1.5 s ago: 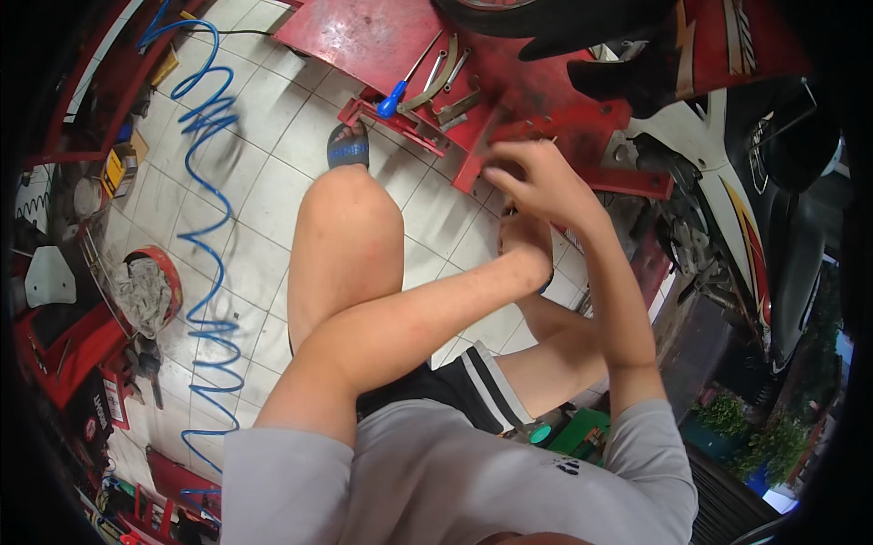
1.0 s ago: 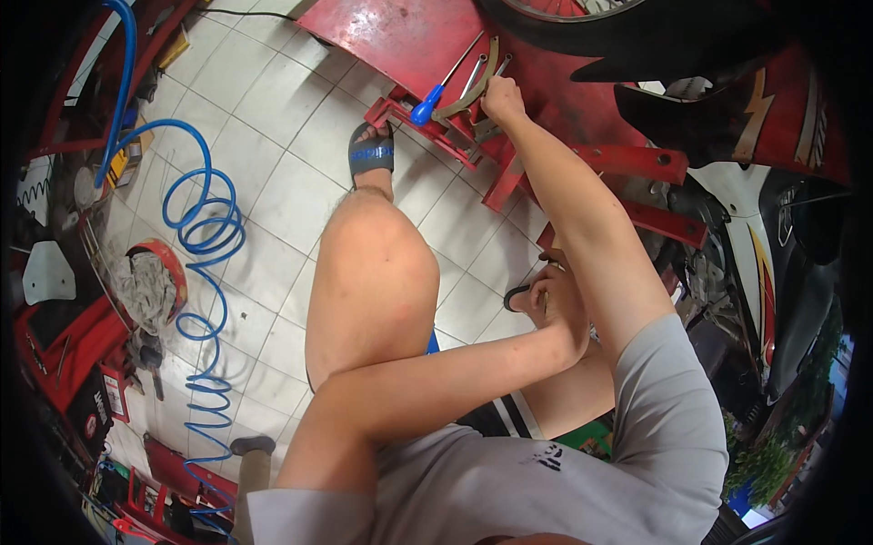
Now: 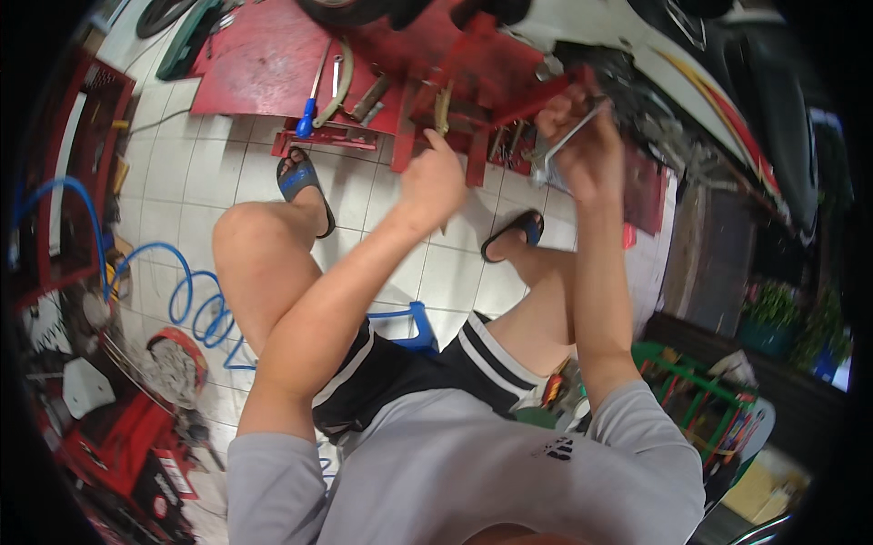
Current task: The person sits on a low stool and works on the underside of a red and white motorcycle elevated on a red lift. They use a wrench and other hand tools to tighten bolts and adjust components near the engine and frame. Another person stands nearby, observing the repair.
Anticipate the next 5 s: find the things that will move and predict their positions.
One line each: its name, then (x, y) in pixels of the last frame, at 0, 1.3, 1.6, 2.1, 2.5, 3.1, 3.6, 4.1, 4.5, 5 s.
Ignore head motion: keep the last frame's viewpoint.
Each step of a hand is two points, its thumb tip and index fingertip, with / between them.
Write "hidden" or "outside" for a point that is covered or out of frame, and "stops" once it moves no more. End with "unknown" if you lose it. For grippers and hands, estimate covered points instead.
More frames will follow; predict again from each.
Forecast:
silver ring wrench: (570, 135) (451, 174) (467, 163) (491, 154) (477, 163) (470, 149) (458, 153) (442, 159) (445, 129) (457, 133)
left hand: (452, 171)/(425, 128) (439, 153)/(431, 136) (464, 149)/(456, 121) (443, 134)/(455, 119) (430, 138)/(426, 124) (433, 143)/(429, 125) (427, 146)/(429, 136) (430, 148)/(430, 141) (431, 146)/(426, 118) (432, 147)/(430, 124)
right hand: (607, 98)/(588, 80) (441, 133)/(438, 137) (472, 127)/(471, 123) (504, 152)/(497, 153) (467, 163)/(452, 164) (459, 154)/(453, 169) (448, 161)/(442, 173) (429, 173)/(427, 160) (430, 127)/(430, 118) (451, 110)/(454, 103)

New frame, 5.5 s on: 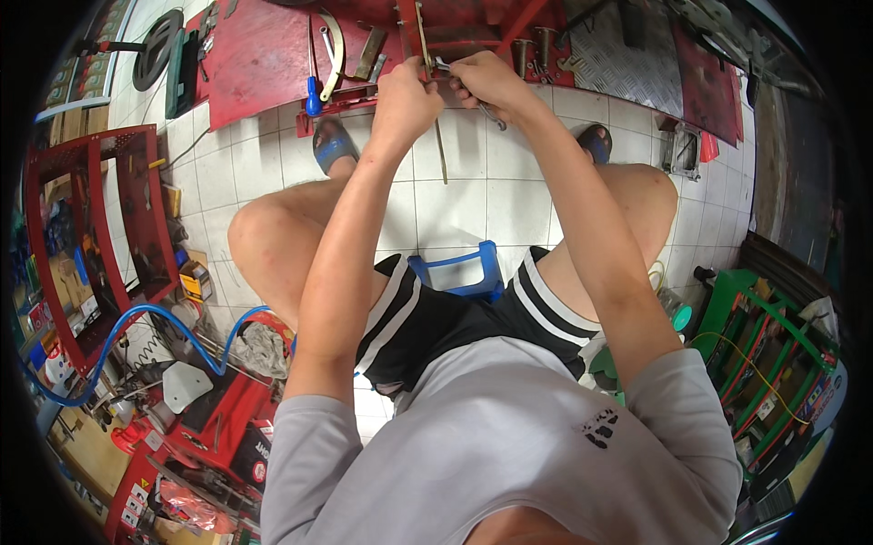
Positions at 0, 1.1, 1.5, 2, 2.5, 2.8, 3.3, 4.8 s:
silver ring wrench: (471, 93) (440, 61) (472, 93) (445, 65) (469, 131) (391, 110) (357, 41) (357, 41)
long flat brass-colored metal bar: (432, 90) (435, 90) (435, 88) (432, 89) (444, 90) (453, 97) (459, 93) (428, 91)
left hand: (431, 87)/(426, 68) (434, 83)/(431, 62) (436, 84)/(427, 64) (429, 82)/(425, 57) (440, 82)/(433, 66) (447, 92)/(439, 77) (456, 89)/(444, 77) (435, 66)/(423, 73)
right hand: (449, 71)/(446, 84) (452, 60)/(441, 49) (459, 61)/(456, 55) (445, 73)/(442, 65) (458, 103)/(470, 102) (414, 86)/(405, 84) (410, 85)/(398, 89) (433, 61)/(432, 69)

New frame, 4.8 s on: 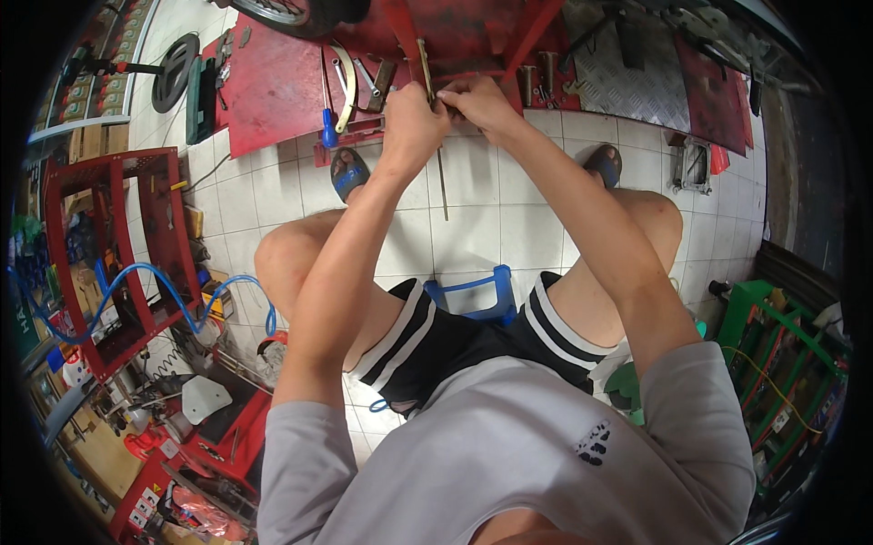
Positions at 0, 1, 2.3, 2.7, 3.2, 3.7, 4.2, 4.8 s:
left hand: (442, 101)/(431, 108) (422, 91)/(420, 98) (418, 91)/(421, 101) (427, 89)/(424, 100) (434, 92)/(424, 101) (429, 94)/(421, 101) (424, 89)/(421, 100) (434, 99)/(425, 103)

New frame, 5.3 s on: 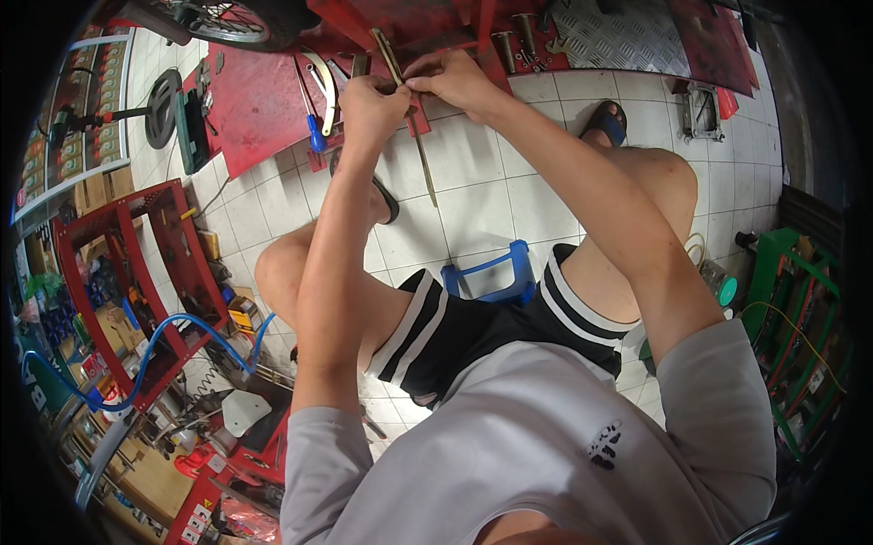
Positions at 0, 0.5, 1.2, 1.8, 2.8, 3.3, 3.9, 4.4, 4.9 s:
left hand: (405, 87)/(399, 91) (407, 87)/(397, 89) (407, 88)/(397, 90) (408, 87)/(396, 90) (406, 87)/(396, 89) (406, 87)/(396, 92) (405, 84)/(410, 89) (416, 81)/(407, 92) (428, 82)/(415, 96)
right hand: (408, 82)/(407, 80) (412, 82)/(407, 79) (412, 83)/(408, 81) (413, 86)/(405, 72) (410, 83)/(406, 79) (415, 89)/(408, 78) (411, 82)/(407, 78) (515, 72)/(517, 70) (549, 57)/(552, 49)

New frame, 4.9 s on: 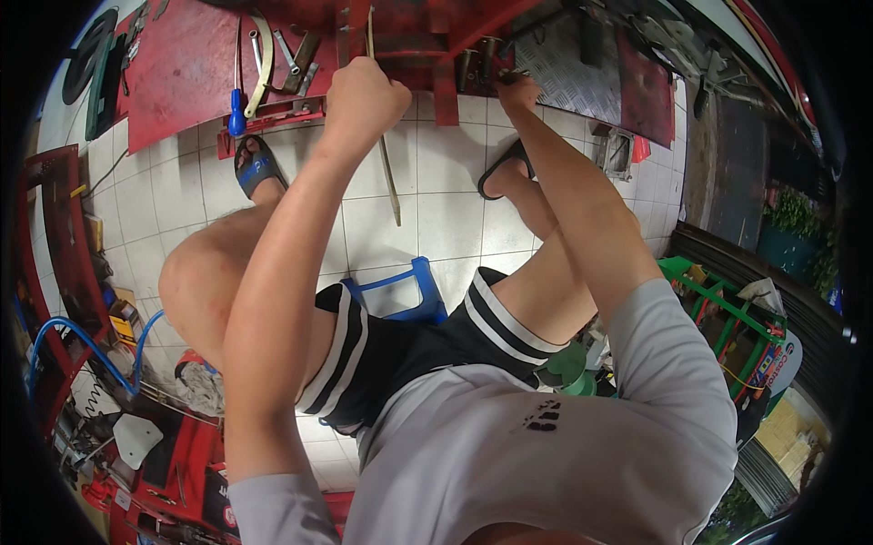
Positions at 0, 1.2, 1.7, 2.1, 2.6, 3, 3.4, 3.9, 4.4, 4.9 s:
long flat brass-colored metal bar: (379, 120) (382, 122) (375, 108) (370, 91) stops
left hand: (395, 80)/(373, 91) (395, 88)/(377, 86) (368, 81)/(356, 83) (336, 90)/(321, 86) (281, 106)/(268, 86) (291, 80)/(290, 69) (331, 30)/(334, 27) (335, 16)/(340, 33) (334, 13)/(346, 36) (336, 11)/(348, 33)
right hand: (495, 83)/(501, 76) (410, 79)/(386, 106) (358, 63)/(350, 95) (365, 100)/(376, 92) (459, 127)/(449, 116) (431, 78)/(420, 67) (398, 30)/(382, 23) (396, 23)/(374, 14) stops

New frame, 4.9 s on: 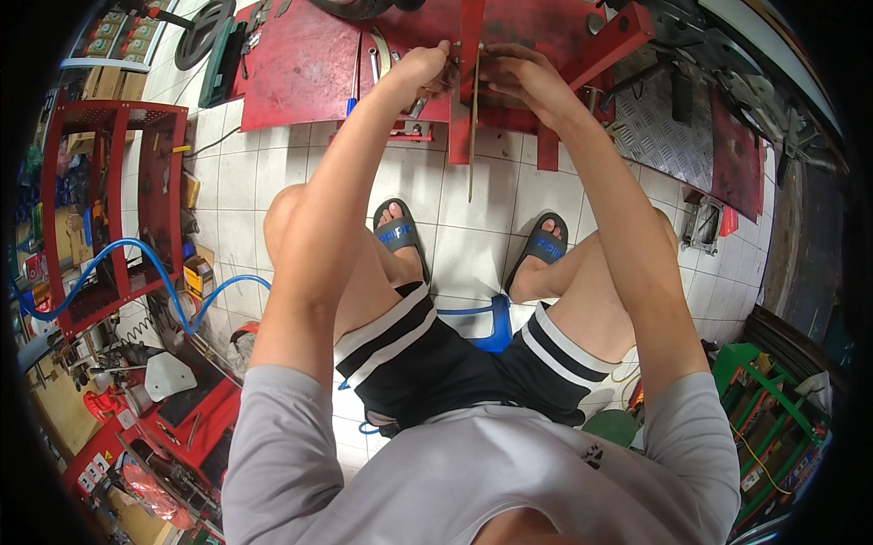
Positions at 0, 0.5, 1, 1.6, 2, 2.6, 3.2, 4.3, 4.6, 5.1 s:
left hand: (449, 44)/(459, 66) (449, 52)/(459, 60) (450, 51)/(457, 61) (452, 50)/(458, 62) (453, 54)/(459, 56) (452, 57)/(458, 59) (453, 53)/(455, 65) (450, 54)/(451, 65) (451, 53)/(456, 59) (448, 67)/(424, 72)
right hand: (502, 62)/(486, 53) (502, 62)/(486, 53) (502, 64)/(486, 53) (501, 62)/(486, 52) (501, 63)/(485, 52) (501, 63)/(486, 51) (477, 63)/(477, 58) (484, 62)/(484, 57) (487, 61)/(486, 57) (494, 61)/(471, 104)

